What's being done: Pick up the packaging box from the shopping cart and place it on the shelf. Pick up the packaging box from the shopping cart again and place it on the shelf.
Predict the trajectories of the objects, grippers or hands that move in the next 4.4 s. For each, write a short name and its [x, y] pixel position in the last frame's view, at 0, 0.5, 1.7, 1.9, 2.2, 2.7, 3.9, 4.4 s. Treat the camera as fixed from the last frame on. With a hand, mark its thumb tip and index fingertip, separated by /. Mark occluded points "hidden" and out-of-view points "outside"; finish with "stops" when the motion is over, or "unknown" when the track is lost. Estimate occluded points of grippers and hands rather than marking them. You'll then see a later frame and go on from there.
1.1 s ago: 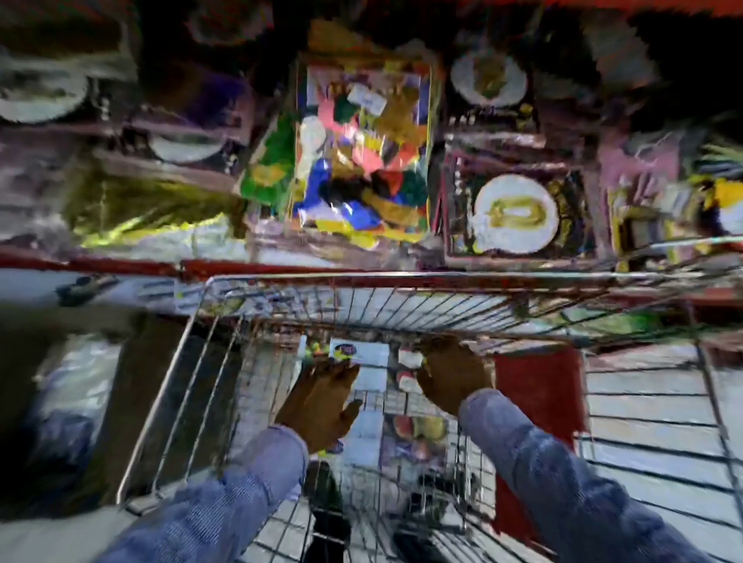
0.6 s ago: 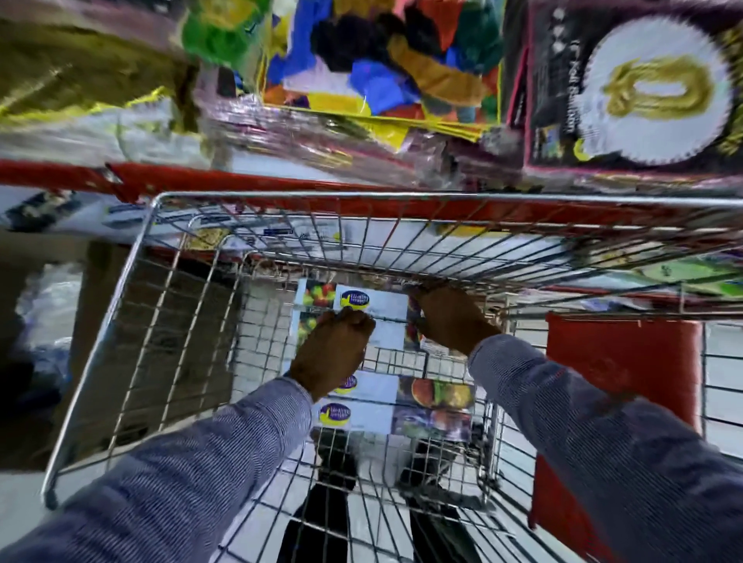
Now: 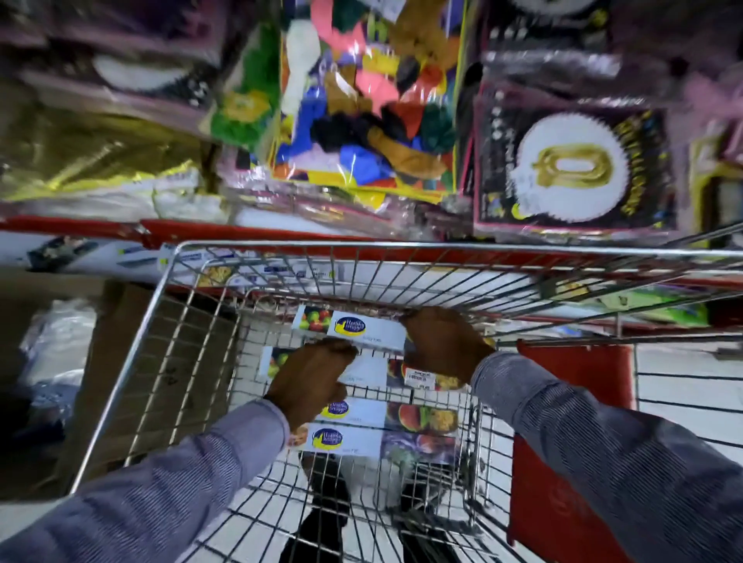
light blue cling film box: [381, 333] [452, 136] hidden hidden hidden hidden hidden hidden
light blue cling film box: [363, 371] [403, 346] hidden hidden hidden hidden hidden hidden
left hand: [339, 384]/[350, 345] [315, 444]/[359, 229] unknown
right hand: [402, 351]/[404, 327] [558, 250]/[599, 178] unknown

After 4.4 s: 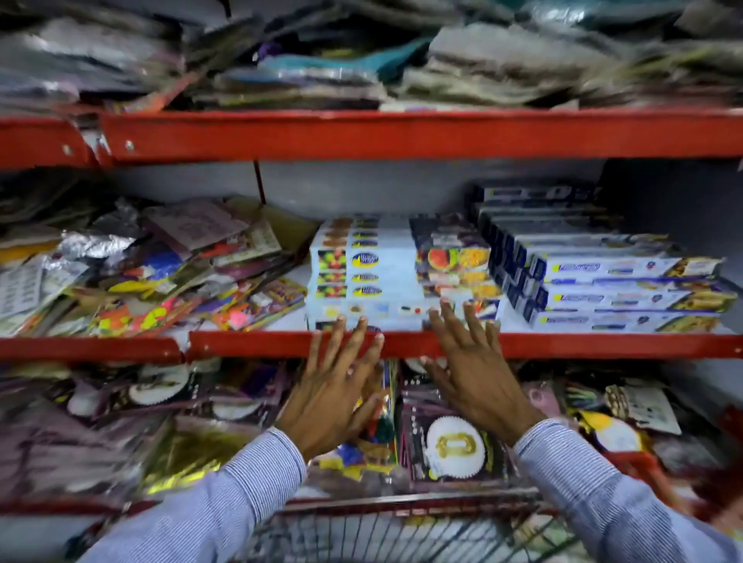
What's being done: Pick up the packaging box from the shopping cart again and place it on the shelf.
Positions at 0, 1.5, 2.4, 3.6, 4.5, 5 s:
light blue cling film box: hidden outside [351, 424] [394, 267] [403, 255] [406, 258]
light blue cling film box: hidden outside [353, 531] [380, 354] [400, 279] [407, 285]
left hand: [381, 392]/[377, 335] outside outside/[337, 502] [353, 365]/[364, 326] [383, 282]/[383, 258] [389, 276]/[390, 248]
right hand: [423, 356]/[433, 308] outside [373, 442]/[369, 402] [408, 262]/[405, 248] [417, 245]/[406, 247] [421, 259]/[424, 259]

